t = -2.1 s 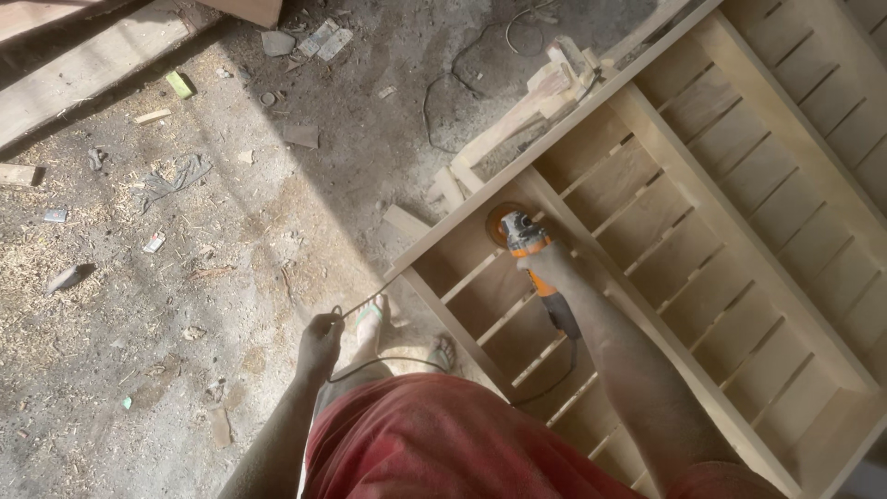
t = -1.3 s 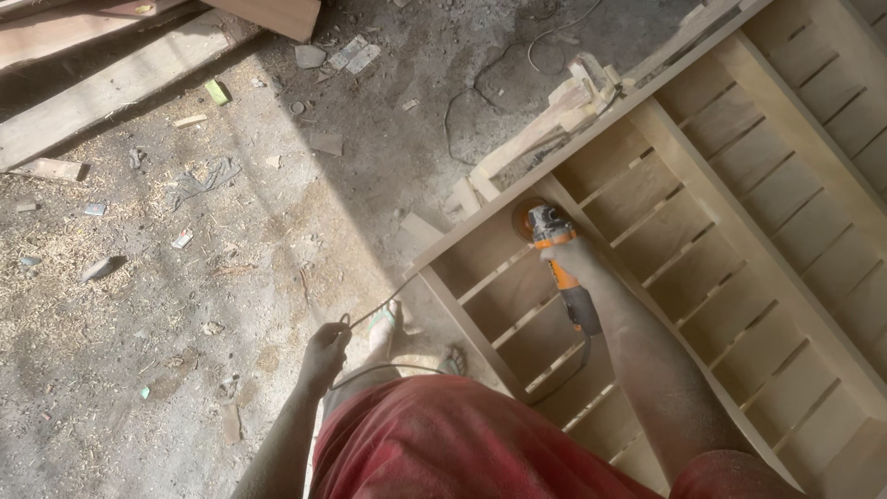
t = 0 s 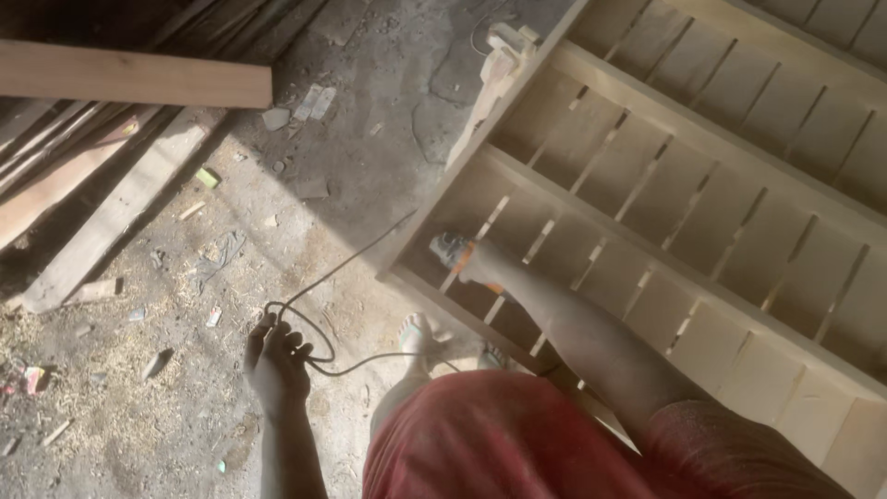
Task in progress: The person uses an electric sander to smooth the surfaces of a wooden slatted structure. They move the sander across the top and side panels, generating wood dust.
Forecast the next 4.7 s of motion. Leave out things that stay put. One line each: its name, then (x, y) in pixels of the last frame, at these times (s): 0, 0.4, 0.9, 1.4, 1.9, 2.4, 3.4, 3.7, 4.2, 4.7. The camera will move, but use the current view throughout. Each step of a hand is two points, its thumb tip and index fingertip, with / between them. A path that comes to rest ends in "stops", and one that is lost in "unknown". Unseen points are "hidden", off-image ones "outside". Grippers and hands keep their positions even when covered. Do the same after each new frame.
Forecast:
orange and black electric sander: (468, 261) (551, 247) (628, 306) (644, 330) (586, 338) (570, 284) (613, 357) (609, 324) (611, 335) (660, 393)
black power cord: (291, 327) (432, 288) (455, 316) (409, 249) (441, 240) (370, 263) (461, 346) (462, 356) (473, 395) (540, 372)
left hand: (284, 327)/(277, 310) (433, 322)/(441, 311) (444, 312)/(450, 300) (388, 245)/(389, 218) (433, 232)/(447, 207) (342, 252)/(350, 227) (411, 361)/(409, 324) (407, 379)/(403, 351) (414, 438)/(421, 407) (493, 376)/(510, 371)
right hand: (469, 276)/(475, 254) (544, 277)/(553, 252) (619, 324)/(618, 299) (631, 355)/(638, 337) (587, 360)/(596, 346) (564, 308)/(581, 296) (617, 375)/(623, 361) (636, 361)/(626, 348) (636, 380)/(621, 370) (669, 415)/(673, 401)

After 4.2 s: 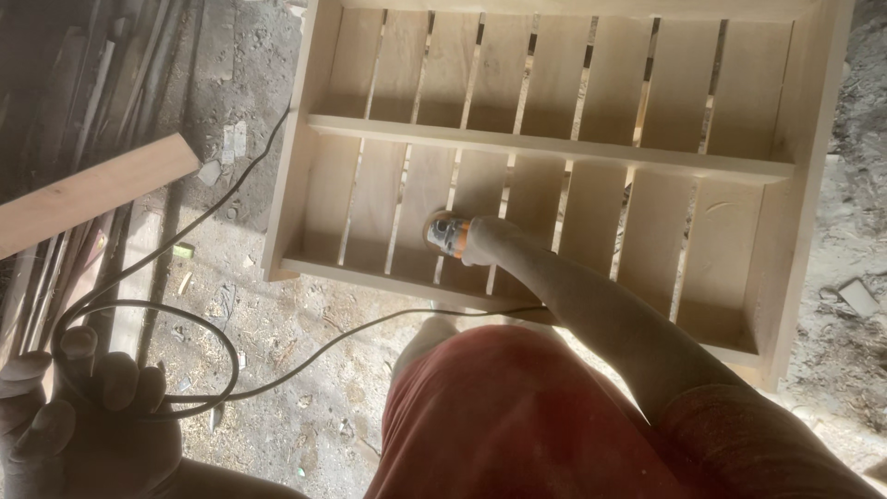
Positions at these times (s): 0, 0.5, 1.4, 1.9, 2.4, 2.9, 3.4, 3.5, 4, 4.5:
orange and black electric sander: (464, 238) (531, 270) (542, 284) (590, 264) (566, 280) (579, 205) (577, 210) (575, 206) (592, 198) (526, 180)
black power cord: (150, 360) (219, 318) (212, 338) (252, 319) (258, 309) (269, 293) (273, 285) (273, 284) (277, 285) (270, 304)
left hand: (59, 413)/(38, 391) (140, 341)/(130, 333) (135, 325)/(152, 330) (178, 316)/(186, 302) (206, 301)/(208, 285) (230, 286)/(232, 268) (236, 283)/(243, 269) (239, 283)/(245, 268) (248, 279)/(247, 266) (250, 303)/(245, 285)
right hand: (500, 268)/(490, 265) (541, 287)/(549, 271) (549, 300)/(558, 286) (593, 287)/(606, 267) (567, 294)/(583, 275) (572, 236)/(593, 220) (574, 237)/(586, 222) (569, 237)/(580, 225) (592, 227)/(591, 185) (536, 205)/(543, 174)

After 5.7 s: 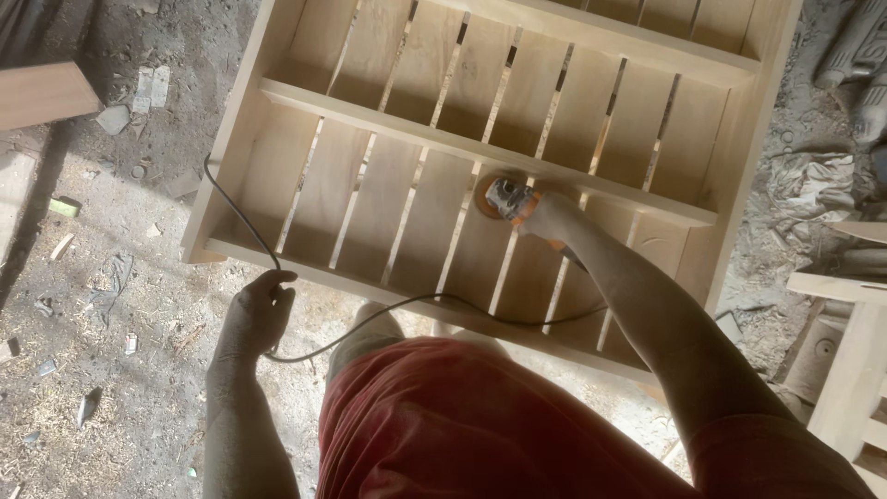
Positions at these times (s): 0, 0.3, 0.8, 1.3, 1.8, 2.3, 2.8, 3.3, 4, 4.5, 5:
orange and black electric sander: (525, 212) (491, 238) (539, 223) (548, 242) (489, 254) (545, 250) (616, 262) (515, 264) (538, 275) (551, 205) (520, 276)
black power cord: (274, 312) (205, 338) (244, 320) (238, 336) (248, 327) (272, 274) (347, 162) stops
left hand: (286, 288)/(293, 277) (206, 315)/(214, 297) (259, 309)/(267, 283) (253, 322)/(262, 290) (266, 320)/(272, 292) (259, 248)/(273, 235) (457, 256)/(465, 193) (476, 270)/(511, 246) (502, 280)/(541, 258) (527, 224)/(552, 205) (481, 279)/(513, 260)
right hand: (521, 236)/(537, 214) (494, 263)/(505, 241) (533, 246)/(550, 225) (544, 263)/(553, 243) (490, 278)/(504, 258) (544, 278)/(550, 260) (603, 251)/(607, 242) (514, 251)/(513, 249) (529, 259)/(531, 252) (531, 198)/(529, 195) (515, 260)/(516, 253)

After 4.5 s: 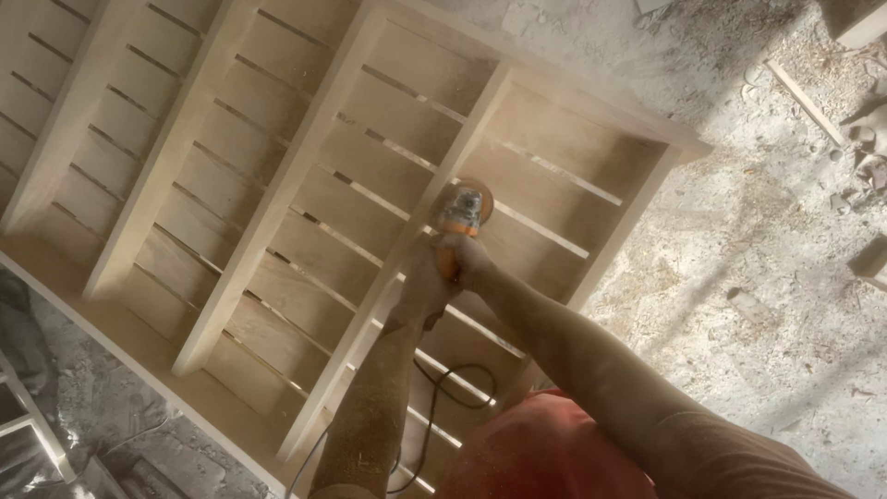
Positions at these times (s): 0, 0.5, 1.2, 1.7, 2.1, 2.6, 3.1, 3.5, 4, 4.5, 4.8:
orange and black electric sander: (456, 233) (520, 284) (446, 246) (506, 287) (496, 284) (433, 263) (497, 306) (535, 284) (513, 320) (535, 274) (508, 251)
left hand: (463, 279)/(453, 243) (512, 326)/(501, 285) (448, 276)/(437, 259) (499, 332)/(487, 290) (491, 327)/(478, 285) (436, 312)/(419, 278) (495, 356)/(479, 307) (521, 321)/(515, 278) (504, 359)/(495, 315) (522, 317)/(515, 273) (504, 294)/(490, 255)
right hand: (448, 242)/(445, 239) (500, 287)/(496, 279) (432, 253)/(432, 253) (490, 292)/(486, 283) (480, 290)/(475, 281) (423, 270)/(426, 260) (482, 311)/(477, 305) (518, 284)/(511, 275) (496, 321)/(494, 311) (517, 277)/(510, 268) (493, 257)/(488, 249)

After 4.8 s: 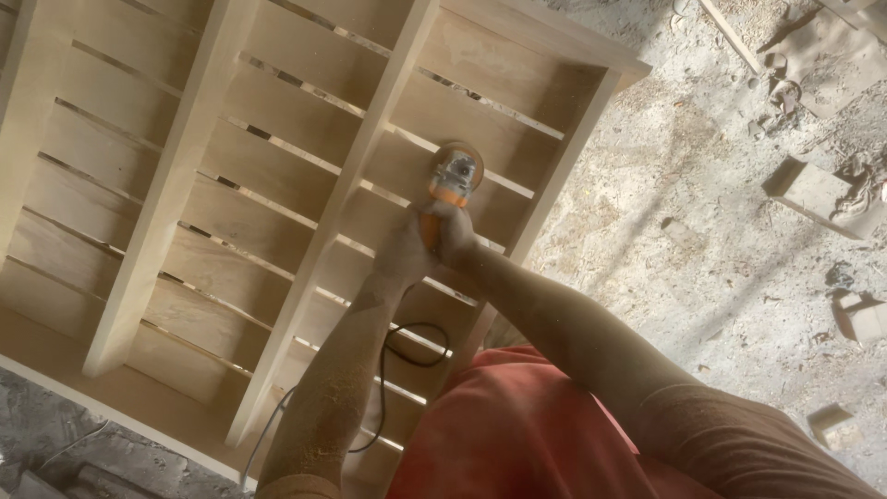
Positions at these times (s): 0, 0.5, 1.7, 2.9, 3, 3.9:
orange and black electric sander: (446, 200) (458, 213) (414, 215) (453, 236) (460, 240) (445, 231)
left hand: (446, 246)/(428, 206) (460, 263)/(445, 218) (415, 264)/(393, 228) (449, 281)/(430, 240) (456, 288)/(436, 246) (444, 270)/(421, 232)
right hand: (432, 207)/(426, 200) (445, 224)/(438, 215) (398, 223)/(395, 213) (433, 239)/(430, 232) (444, 247)/(439, 238) (426, 234)/(423, 220)

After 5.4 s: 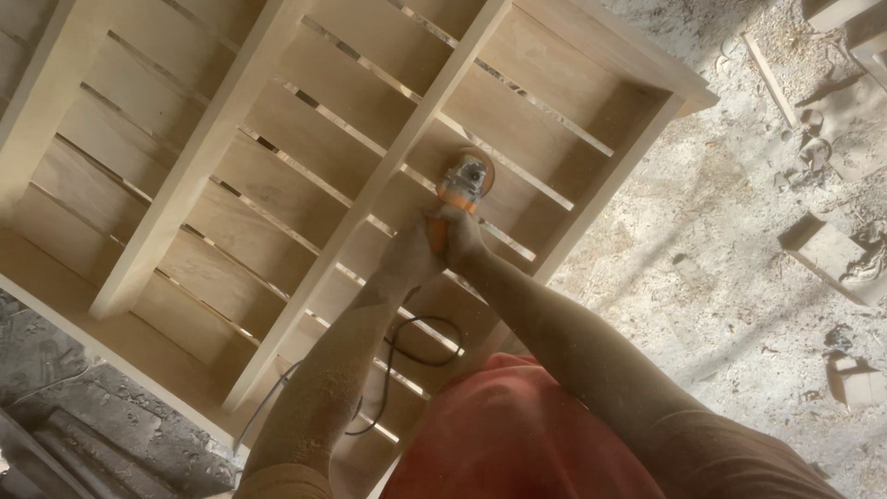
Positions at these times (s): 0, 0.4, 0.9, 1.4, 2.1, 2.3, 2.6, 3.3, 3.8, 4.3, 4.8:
orange and black electric sander: (455, 202) (506, 239) (445, 183) (488, 235) (485, 254) (489, 242) (449, 185) (536, 197) (454, 127) (549, 185) (507, 91)
left hand: (453, 252)/(439, 218) (486, 278)/(480, 234) (444, 240)/(429, 211) (473, 282)/(461, 238) (473, 309)/(458, 259) (475, 292)/(466, 246) (450, 246)/(432, 205) (523, 248)/(512, 197) (454, 191)/(426, 152) (531, 232)/(514, 186) (508, 141)/(485, 97)
right hand: (436, 213)/(434, 205) (482, 239)/(479, 228) (428, 193)/(430, 186) (468, 243)/(462, 234) (467, 260)/(459, 254) (475, 248)/(465, 236) (433, 198)/(430, 191) (512, 202)/(504, 194) (441, 140)/(438, 138) (526, 187)/(521, 182) (493, 106)/(482, 101)

